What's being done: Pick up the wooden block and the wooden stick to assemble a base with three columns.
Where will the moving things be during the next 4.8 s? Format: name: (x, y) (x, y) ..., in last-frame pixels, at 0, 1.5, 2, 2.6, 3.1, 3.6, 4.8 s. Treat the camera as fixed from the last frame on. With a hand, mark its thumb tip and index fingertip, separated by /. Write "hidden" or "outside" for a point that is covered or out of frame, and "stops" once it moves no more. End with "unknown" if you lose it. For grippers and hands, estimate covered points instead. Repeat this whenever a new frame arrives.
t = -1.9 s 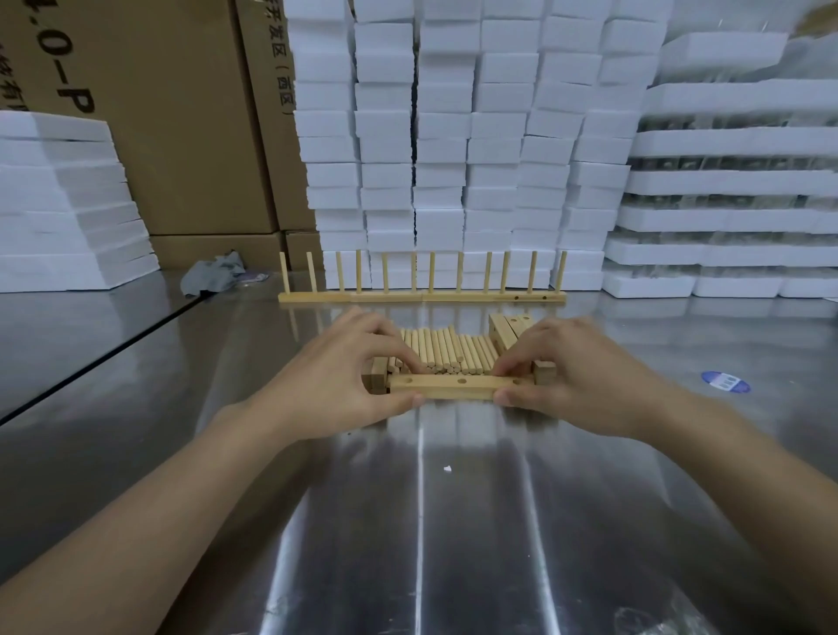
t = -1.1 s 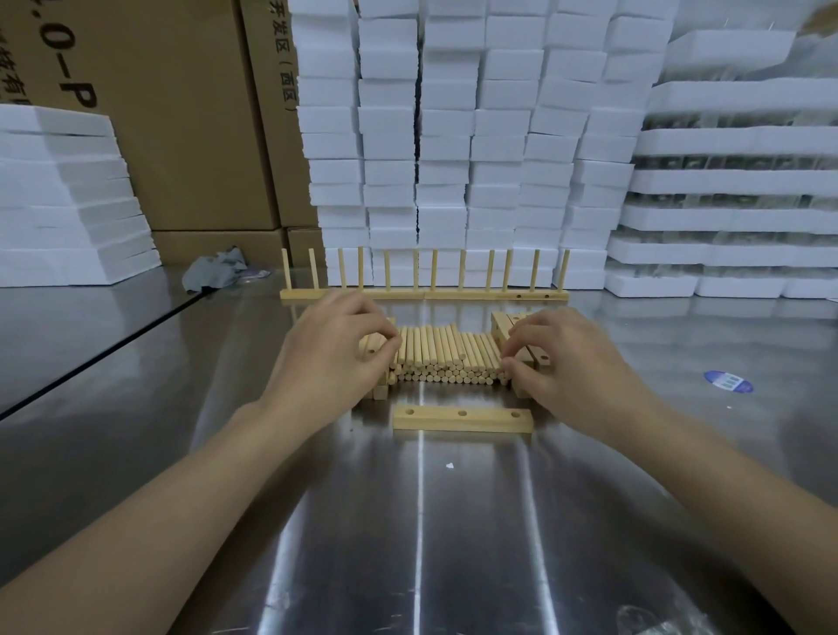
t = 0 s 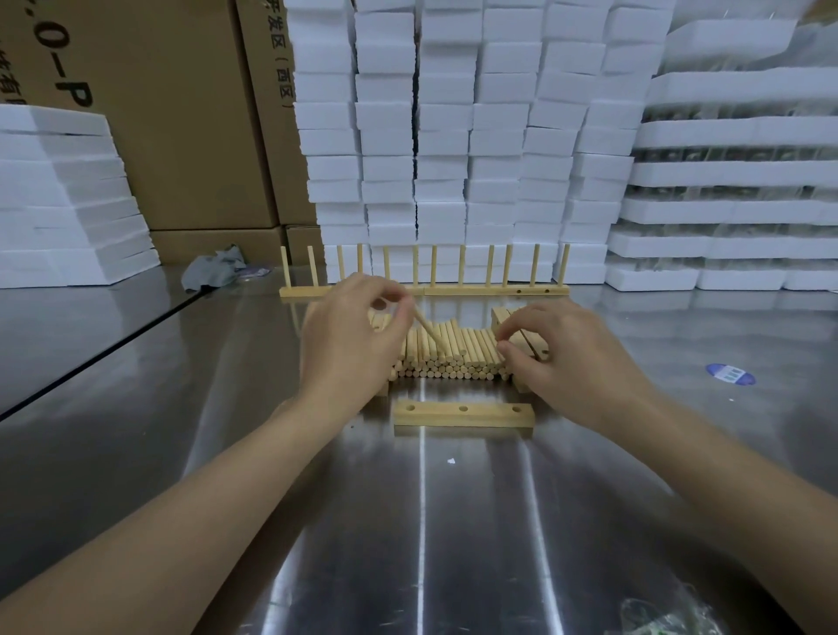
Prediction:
wooden block with three holes: (463, 414) (456, 414) (456, 413) (435, 414) (457, 416) (443, 370) (368, 371)
round wooden stick: (429, 327) (414, 364) (416, 368) (418, 372) (427, 375) (478, 284) (446, 324)
left hand: (407, 299)/(410, 303) (414, 357)/(423, 359) (414, 372)/(425, 373) (434, 369)/(420, 379) (440, 406)/(420, 401) (422, 290)/(431, 302) (410, 282)/(412, 311)
right hand: (505, 339)/(501, 338) (473, 417)/(469, 400) (473, 415)/(469, 400) (435, 380)/(408, 330) (429, 360)/(419, 347) (514, 277)/(520, 261) (470, 308)/(493, 369)

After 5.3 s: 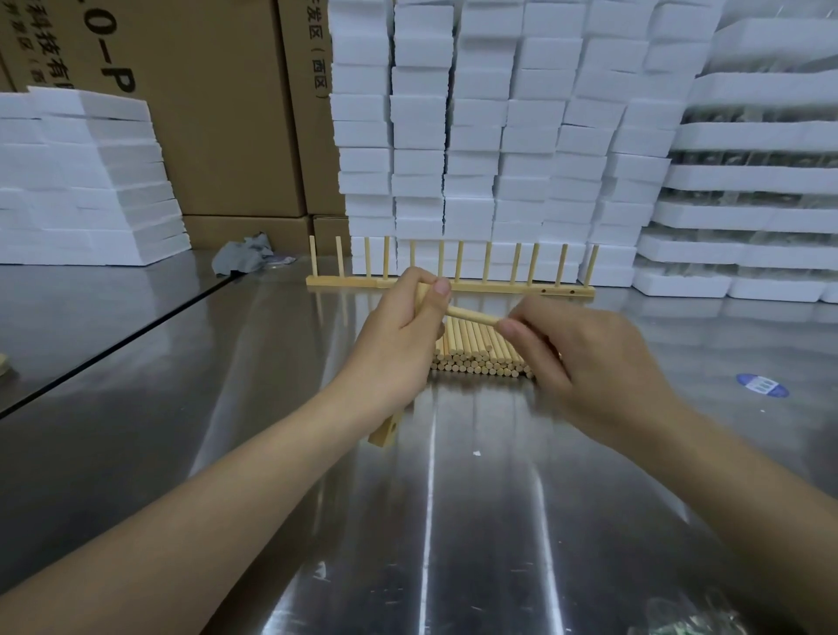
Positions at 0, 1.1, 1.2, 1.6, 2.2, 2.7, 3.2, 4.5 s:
wooden block with three holes: (403, 367) (400, 382) (402, 377) (399, 354) (406, 365) (405, 369) (407, 368) (436, 337)
round wooden stick: (477, 317) (457, 306) (439, 290) (394, 267) (410, 278) (422, 268) (426, 272) (511, 344)
round wooden stick: hidden hidden hidden hidden hidden (509, 295) (476, 304) (474, 405)
left hand: (443, 278)/(447, 306) (422, 297)/(433, 311) (416, 300)/(426, 316) (397, 303)/(419, 318) (407, 314)/(428, 334) (423, 292)/(476, 317) (409, 290)/(439, 318) (468, 297)/(468, 319)
right hand: (506, 323)/(524, 354) (527, 328)/(529, 339) (530, 349)/(525, 336) (511, 372)/(509, 348) (522, 334)/(524, 330) (555, 297)/(555, 286) (523, 308)/(530, 301) (453, 362)/(473, 419)

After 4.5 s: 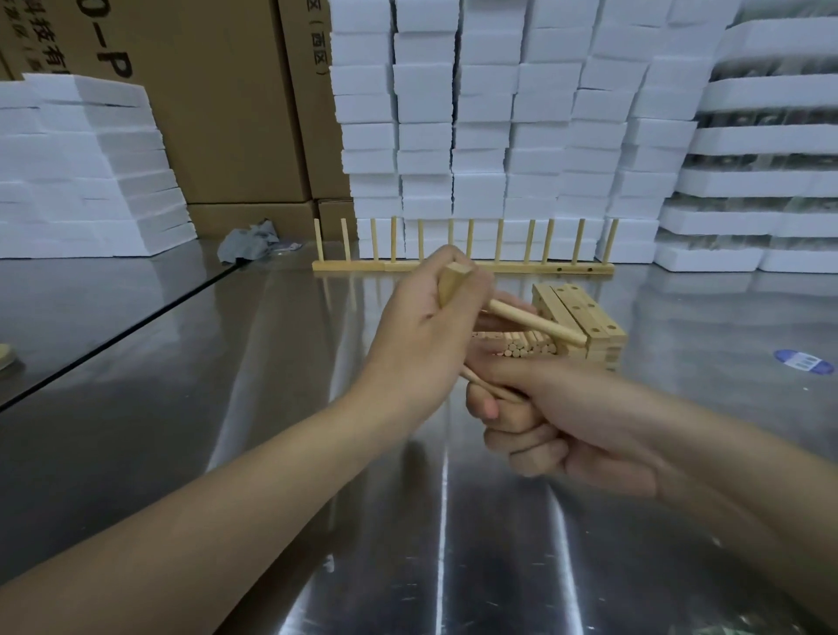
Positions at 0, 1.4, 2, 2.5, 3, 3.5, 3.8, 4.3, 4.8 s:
wooden block with three holes: (448, 314) (439, 350) (414, 360) (378, 347) (366, 329) (381, 339) (386, 337) (384, 325) (380, 326)
round wooden stick: (530, 319) (518, 300) (490, 290) (410, 236) (357, 230) (379, 240) (374, 236) (365, 218) (362, 222)
round wooden stick: (491, 386) (473, 359) (470, 358) (422, 306) (381, 278) (398, 293) (393, 285) (394, 271) (390, 273)
round wooden stick: hidden hidden hidden hidden hidden (556, 275) (519, 275) (499, 282) (498, 287)
left hand: (481, 269)/(482, 293) (474, 260)/(465, 300) (445, 273)/(439, 327) (370, 239)/(382, 287) (344, 247)/(365, 285) (361, 253)/(380, 297) (374, 254)/(397, 294) (363, 238)/(392, 272) (356, 240)/(384, 277)
right hand: (466, 341)/(490, 401) (473, 352)/(479, 385) (460, 353)/(488, 399) (531, 292)/(523, 328) (534, 351)/(531, 326) (599, 255)/(589, 254) (565, 284)/(561, 270) (529, 297)/(543, 275) (529, 302)/(539, 284)

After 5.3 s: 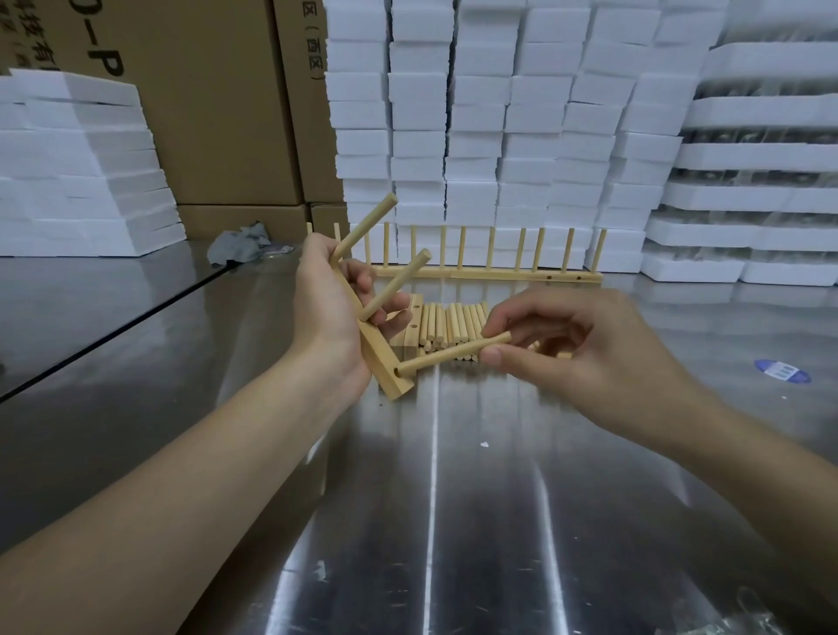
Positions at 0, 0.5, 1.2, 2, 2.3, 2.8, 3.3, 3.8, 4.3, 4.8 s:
wooden block with three holes: (367, 330) (365, 352) (376, 369) (421, 325) (408, 322) (425, 339) (424, 271) (498, 201) (389, 238) hidden
round wooden stick: (364, 228) (393, 236) (441, 253) (512, 311) (473, 279) (427, 249) (354, 222) (424, 219) (333, 223) hidden
round wooden stick: (394, 285) (412, 302) (448, 329) (497, 379) (477, 354) (453, 324) (420, 254) (494, 223) (388, 222) hidden
round wooden stick: (453, 352) (430, 375) (432, 403) (479, 408) (494, 410) (494, 384) (491, 277) (567, 216) (445, 214) hidden
left hand: (343, 246)/(367, 284) (360, 246)/(372, 283) (387, 248)/(397, 289) (441, 258)/(448, 325) (420, 252)/(419, 308) (375, 247)/(397, 296) (345, 251)/(393, 284) (445, 294)/(444, 267) (351, 279)/(351, 256) unknown
right hand: (485, 355)/(489, 341) (472, 369)/(471, 356) (427, 386)/(454, 415) (433, 372)/(451, 439) (425, 386)/(445, 411) (446, 371)/(421, 393) (443, 362)/(452, 343) (533, 305)/(528, 291) (574, 273)/(566, 271) unknown

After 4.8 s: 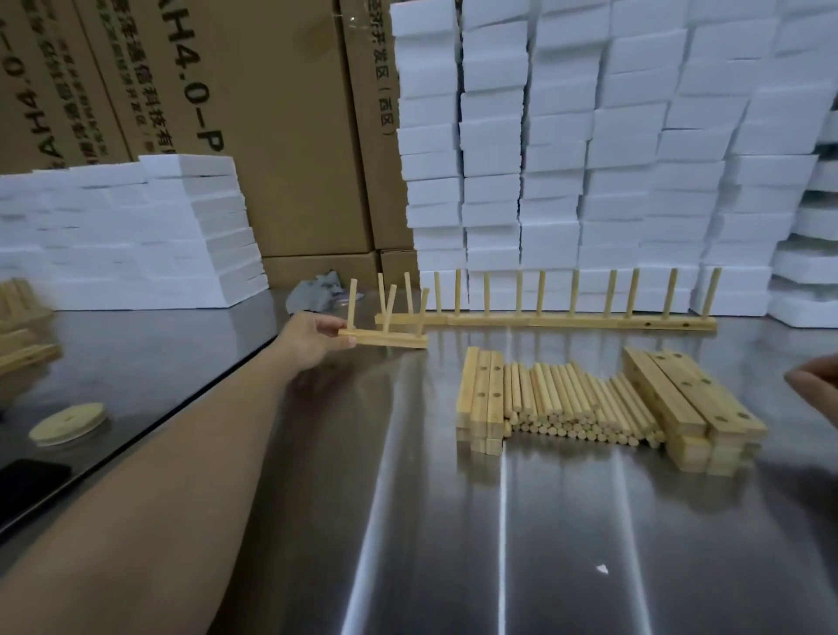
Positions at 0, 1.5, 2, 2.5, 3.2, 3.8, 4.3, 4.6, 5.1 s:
wooden block with three holes: (467, 385) (467, 385) (468, 393) (502, 322) (587, 363) (452, 333) (450, 334) (467, 342) (516, 368)

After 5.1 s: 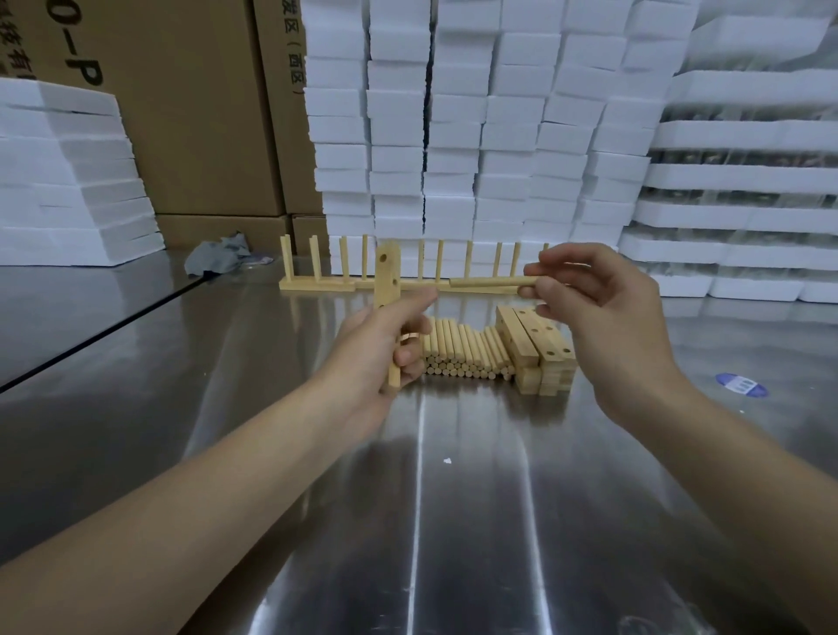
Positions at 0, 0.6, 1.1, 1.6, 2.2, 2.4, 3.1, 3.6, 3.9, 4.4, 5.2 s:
wooden block with three holes: (389, 308) (387, 299) (379, 300) (402, 308) (421, 313) (419, 311) (428, 301) (451, 310) (455, 306) (455, 309) (449, 312)
round wooden stick: (495, 281) (478, 294) (480, 292) (486, 266) (497, 264) (493, 264) (498, 271) (526, 295) (525, 294) (512, 294) (491, 314)
left hand: (436, 293)/(430, 306) (440, 305)/(440, 295) (425, 294)/(424, 299) (397, 274)/(435, 280) (420, 286)/(450, 291) (419, 284)/(446, 290) (433, 292)/(462, 274) (460, 306)/(471, 249) (462, 304)/(471, 239) (465, 303)/(478, 249) (456, 291)/(473, 254)
right hand: (545, 288)/(543, 263) (513, 301)/(519, 281) (515, 292)/(516, 282) (533, 273)/(536, 267) (536, 272)/(536, 266) (530, 271)/(531, 265) (544, 258)/(536, 301) (508, 291)/(518, 308) (513, 278)/(515, 317) (511, 282)/(509, 332) (493, 310)/(485, 351)

